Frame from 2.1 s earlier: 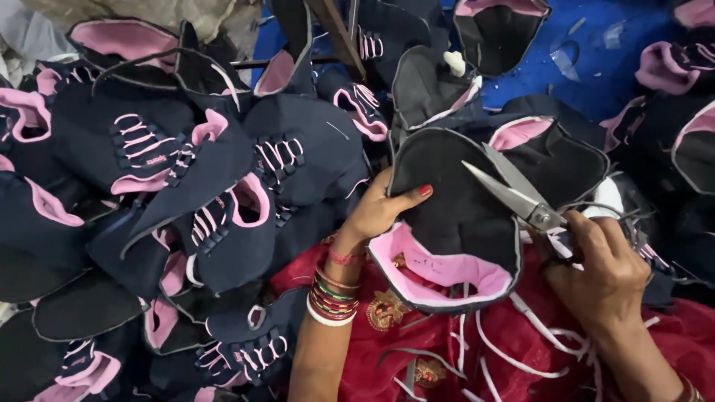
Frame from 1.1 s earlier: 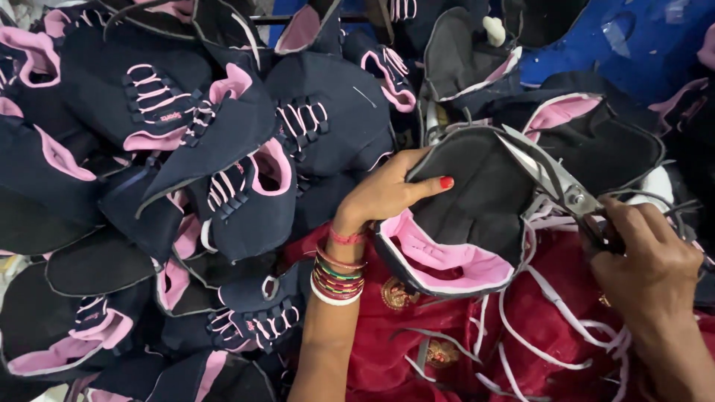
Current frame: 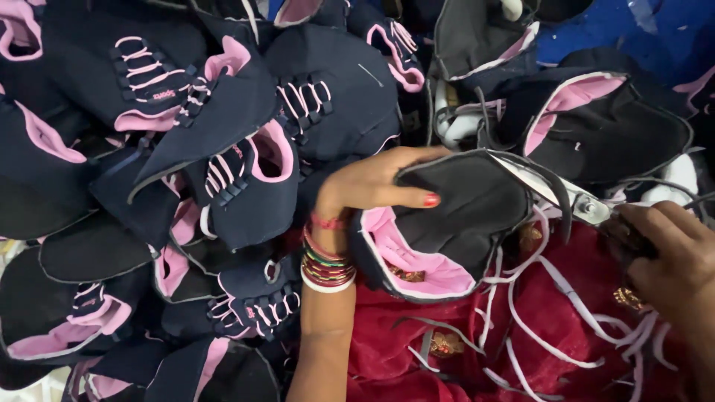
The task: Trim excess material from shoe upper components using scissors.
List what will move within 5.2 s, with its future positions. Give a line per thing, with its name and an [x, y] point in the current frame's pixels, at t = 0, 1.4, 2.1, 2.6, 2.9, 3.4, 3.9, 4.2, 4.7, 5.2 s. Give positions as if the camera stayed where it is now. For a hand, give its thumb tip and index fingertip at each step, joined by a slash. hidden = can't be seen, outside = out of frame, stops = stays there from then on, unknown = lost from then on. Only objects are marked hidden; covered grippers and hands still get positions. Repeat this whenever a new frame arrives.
large metal scissors: [585, 207] [576, 230] [575, 230] [577, 238] [583, 233] [567, 230] [562, 231] [559, 231] [631, 179] outside
navy shoe upper with pink lining: [445, 227] [440, 246] [440, 237] [450, 245] [446, 240] [448, 241] [449, 243] [450, 244] [429, 211] outside
left hand: [433, 204]/[449, 168] [450, 222]/[465, 198] [408, 232]/[456, 192] [420, 230]/[464, 205] [417, 226]/[465, 196] [445, 215]/[449, 138] [456, 224]/[452, 124] [457, 231]/[453, 118] [409, 192]/[415, 148] outside
right hand: [620, 245]/[622, 213] [617, 269]/[608, 227] [620, 271]/[607, 223] [624, 284]/[634, 276] [631, 282]/[619, 257] [612, 279]/[618, 277] [607, 274]/[618, 274] [602, 276]/[599, 257] [610, 223]/[628, 219] [658, 204]/[680, 214]

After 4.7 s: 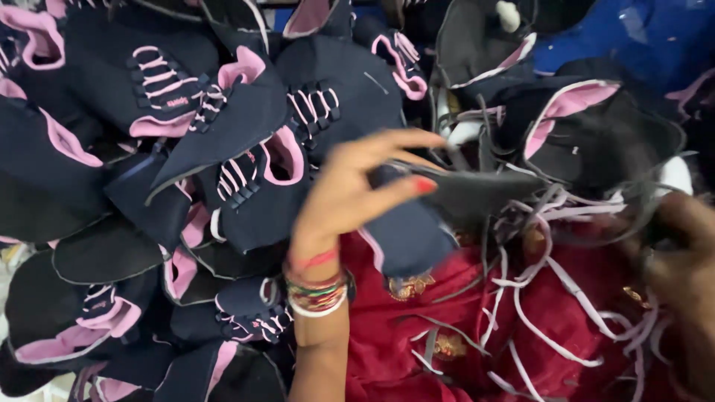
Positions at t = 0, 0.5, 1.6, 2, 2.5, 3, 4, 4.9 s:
large metal scissors: [637, 184] outside outside outside outside [604, 221] outside [599, 215]
navy shoe upper with pink lining: [441, 212] outside [76, 199] stops
navy shoe upper with pink lining: [601, 134] [601, 134] [596, 165] [593, 211] [481, 190] [520, 269] [533, 247] [525, 283]
left hand: [424, 193]/[431, 151] [12, 112]/outside [470, 144]/[518, 140] [485, 198]/[512, 143] [458, 140]/[448, 102] [463, 182]/[426, 161] [377, 223]/[497, 143] [446, 173]/[466, 145]
right hand: [616, 227]/[634, 224] [663, 209]/[684, 219] [669, 195]/[669, 183] [669, 206]/[691, 176] [651, 302]/[627, 240] [585, 261]/[603, 228] [638, 220]/[672, 210] [621, 236]/[646, 212]

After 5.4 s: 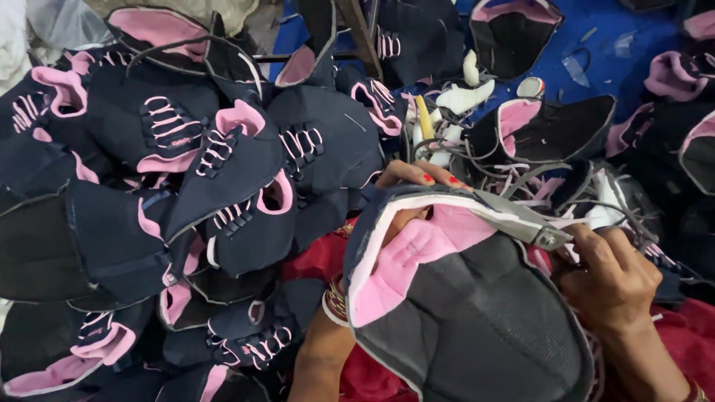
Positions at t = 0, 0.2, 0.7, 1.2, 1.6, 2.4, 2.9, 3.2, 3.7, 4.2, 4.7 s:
large metal scissors: [545, 237] [546, 234] [538, 236] [528, 228] [530, 227] [511, 238] [514, 239] [519, 237] [514, 237] [515, 229] [527, 226]
navy shoe upper with pink lining: [464, 296] [453, 285] [443, 283] [398, 250] [452, 278] [421, 260] [430, 274] [429, 266] [412, 241] [430, 253] [447, 251]
left hand: [417, 203]/[421, 184] [364, 236]/[410, 223] [368, 223]/[406, 210] [349, 251]/[375, 238] [348, 235]/[370, 220] [393, 177]/[405, 156] [420, 194]/[439, 178] [416, 187]/[438, 183] [424, 187]/[440, 171] [391, 239]/[396, 219] [467, 192]/[460, 153]
right hand: [571, 250]/[574, 228] [572, 251]/[574, 231] [562, 255]/[565, 226] [540, 253]/[551, 230] [541, 246]/[559, 219] [539, 273]/[537, 242] [518, 265]/[543, 232] [535, 266]/[545, 236] [506, 259]/[536, 230] [541, 259]/[542, 227] [524, 253]/[551, 226]

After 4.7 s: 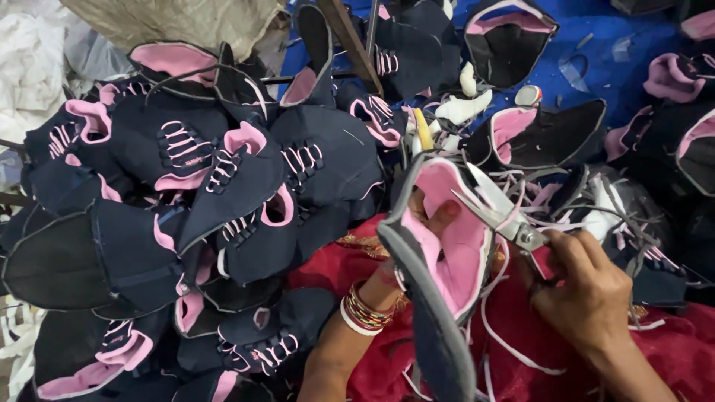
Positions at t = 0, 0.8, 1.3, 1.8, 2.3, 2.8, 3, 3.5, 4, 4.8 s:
large metal scissors: [524, 236] [508, 245] [516, 248] [522, 260] [532, 253] [540, 255] [535, 252] [552, 259] [548, 253] [553, 251]
navy shoe upper with pink lining: [438, 262] [361, 221] [413, 258] [382, 222] [407, 240] [453, 233] [458, 227] [418, 229] [436, 243] [444, 253]
left hand: [452, 206]/[445, 169] [410, 192]/[439, 188] [429, 212]/[443, 206] [432, 212]/[456, 218] [427, 219]/[455, 218] [361, 294]/[420, 185] [443, 283]/[441, 181] [361, 179]/[383, 174] [382, 193]/[399, 190] [394, 194]/[414, 192]
right hand: [524, 262]/[547, 235] [511, 271]/[518, 250] [513, 276]/[532, 245] [510, 279]/[524, 262] [547, 284]/[549, 254] [529, 295]/[532, 286] [527, 293]/[531, 283] [588, 288]/[592, 252] [575, 286]/[584, 245] [592, 285]/[586, 244]

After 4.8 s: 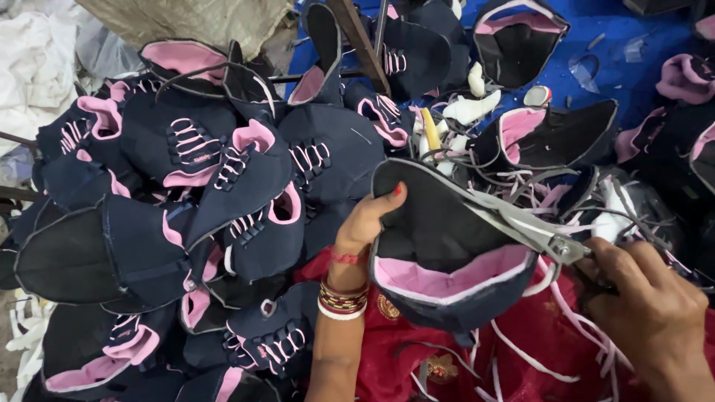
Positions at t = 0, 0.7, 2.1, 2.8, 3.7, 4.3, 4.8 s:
large metal scissors: [562, 248] [564, 241] [551, 258] [550, 261] [553, 259] [549, 264] [561, 255]
navy shoe upper with pink lining: [449, 248] [457, 257] [443, 285] [423, 297] [416, 297] [407, 286] [414, 278]
left hand: [400, 187]/[421, 185] [421, 196]/[439, 190] [438, 230]/[427, 232] [437, 240]/[424, 244] [426, 269]/[435, 247] [407, 249]/[431, 237] [405, 260]/[440, 235]
right hand: [600, 284]/[597, 242] [593, 280]/[596, 234] [590, 294]/[580, 253] [576, 285]/[583, 258] [589, 283]/[577, 256] [587, 282]/[578, 260] [588, 275]/[594, 263]

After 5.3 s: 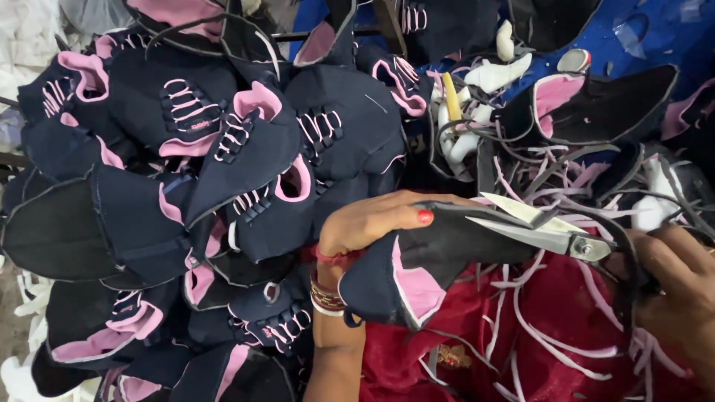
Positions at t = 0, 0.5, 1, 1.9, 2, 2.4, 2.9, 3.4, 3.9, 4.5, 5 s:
large metal scissors: [583, 247] [592, 244] [606, 239] [613, 244] [611, 244] [600, 239] [619, 238] [614, 242] [610, 235] outside outside
navy shoe upper with pink lining: [425, 262] [427, 266] [427, 260] [481, 239] [482, 239] [485, 266] [477, 254] [467, 228] [455, 199] [84, 136] [84, 136]
navy shoe upper with pink lining: [592, 107] [592, 107] [592, 107] [592, 107] [592, 107] [592, 107] [592, 107] [592, 107] [592, 107] [592, 107] [623, 64]
left hand: [427, 223]/[482, 218] [395, 248]/[461, 216] [453, 258]/[482, 220] [426, 213]/[451, 188] [412, 210]/[441, 185] [405, 224]/[436, 203] [394, 218]/[429, 194] [397, 230]/[430, 183] [385, 217]/[393, 169] [216, 84]/[168, 91] [558, 78]/outside
right hand: [614, 265]/[619, 249] [607, 271]/[620, 231] [611, 267]/[631, 247] [592, 266]/[634, 228] [610, 268]/[640, 227] [612, 258]/[641, 222] [629, 264]/[648, 228] [624, 269]/[642, 231] [626, 261]/[641, 232] outside outside

